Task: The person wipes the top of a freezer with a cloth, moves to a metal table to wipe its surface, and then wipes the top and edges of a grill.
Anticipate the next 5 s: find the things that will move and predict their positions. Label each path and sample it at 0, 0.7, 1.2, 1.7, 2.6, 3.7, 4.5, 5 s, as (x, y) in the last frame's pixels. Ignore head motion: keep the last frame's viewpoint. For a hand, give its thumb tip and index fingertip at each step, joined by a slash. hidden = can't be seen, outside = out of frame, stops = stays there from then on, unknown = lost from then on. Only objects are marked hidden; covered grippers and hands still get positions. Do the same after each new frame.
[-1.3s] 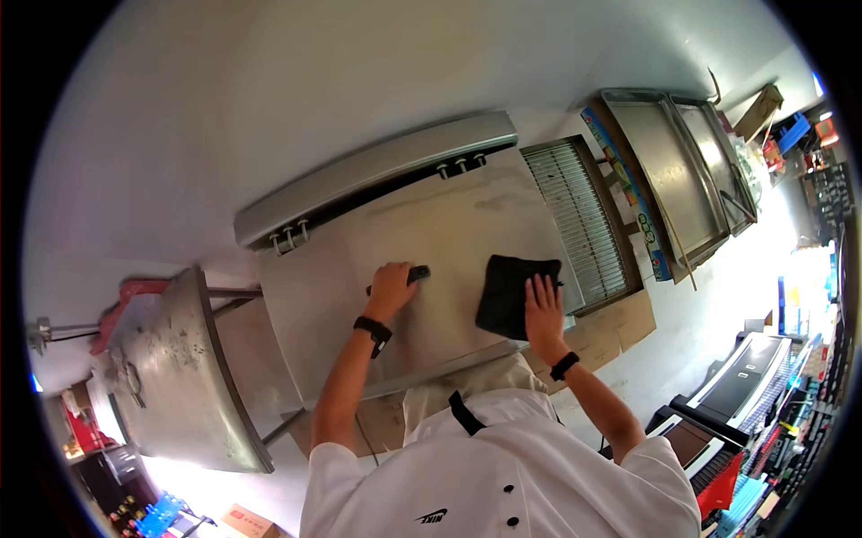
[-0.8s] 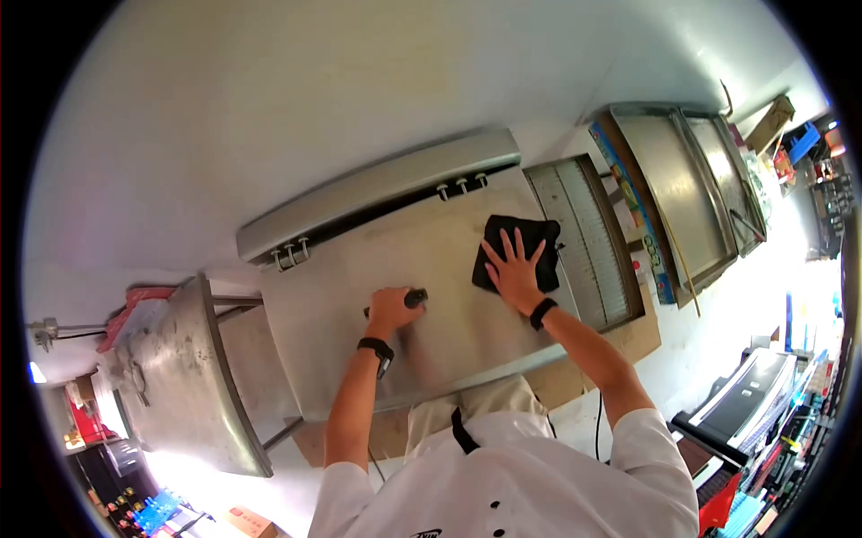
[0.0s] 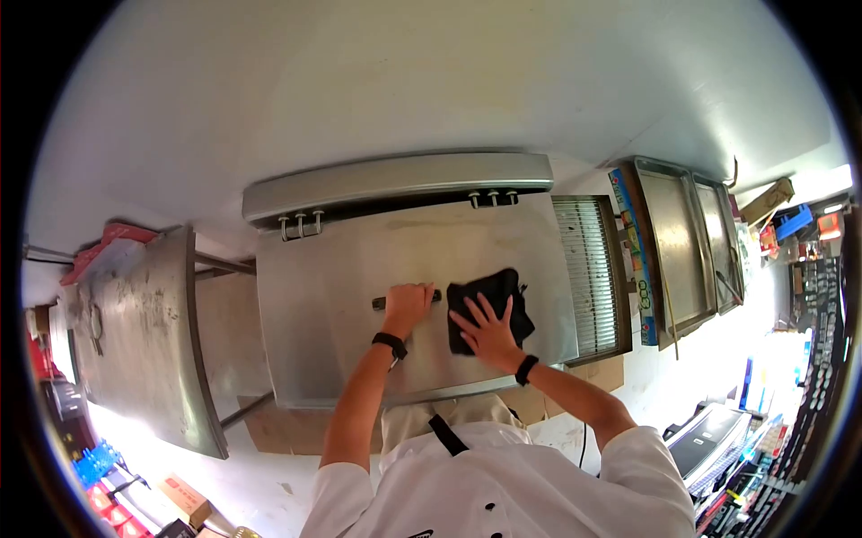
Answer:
black cloth: (489, 311) (405, 240) (428, 237) (470, 260) (390, 341) (531, 240) (515, 172) (510, 171)
left hand: (433, 283)/(417, 296) (383, 240)/(382, 219) (434, 231)/(431, 211) (476, 273)/(476, 252) (401, 340)/(396, 317) (561, 235)/(555, 221) (510, 174)/(505, 157) (535, 186)/(525, 158)
right hand: (462, 330)/(452, 309) (371, 268)/(366, 249) (424, 261)/(419, 240) (454, 293)/(455, 266) (384, 367)/(376, 335) (528, 240)/(533, 223) (488, 190)/(490, 165) (512, 182)/(515, 161)

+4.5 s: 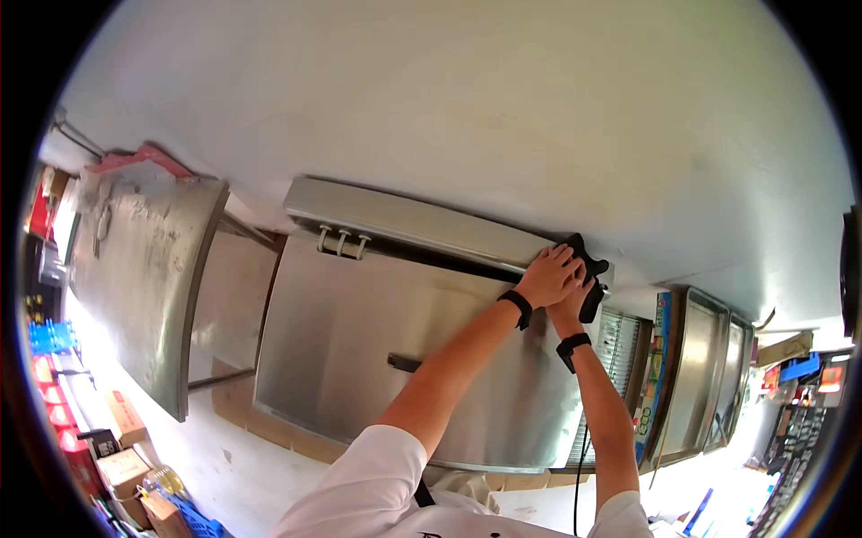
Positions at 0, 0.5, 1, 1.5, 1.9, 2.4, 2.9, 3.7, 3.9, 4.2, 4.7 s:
black cloth: (580, 274) (575, 271) (616, 304) (555, 253) (462, 226) (353, 202) (324, 192) (537, 256) (587, 270) (588, 272) (515, 269)
left hand: (577, 278)/(579, 257) (596, 299)/(597, 266) (624, 347)/(635, 312) (573, 287)/(570, 247) (475, 248)/(470, 214) (343, 205)/(347, 181) (322, 187)/(326, 175) (559, 264)/(552, 245) (608, 281)/(599, 269) (609, 282)/(597, 272) (531, 275)/(527, 254)
right hand: (546, 279)/(557, 254) (572, 279)/(582, 258) (601, 317)/(615, 302) (544, 252)/(555, 240) (448, 235)/(455, 213) (330, 210)/(336, 193) (322, 203)/(329, 190) (539, 264)/(542, 255) (587, 279)/(590, 272) (584, 279)/(590, 272) (520, 275)/(524, 263)

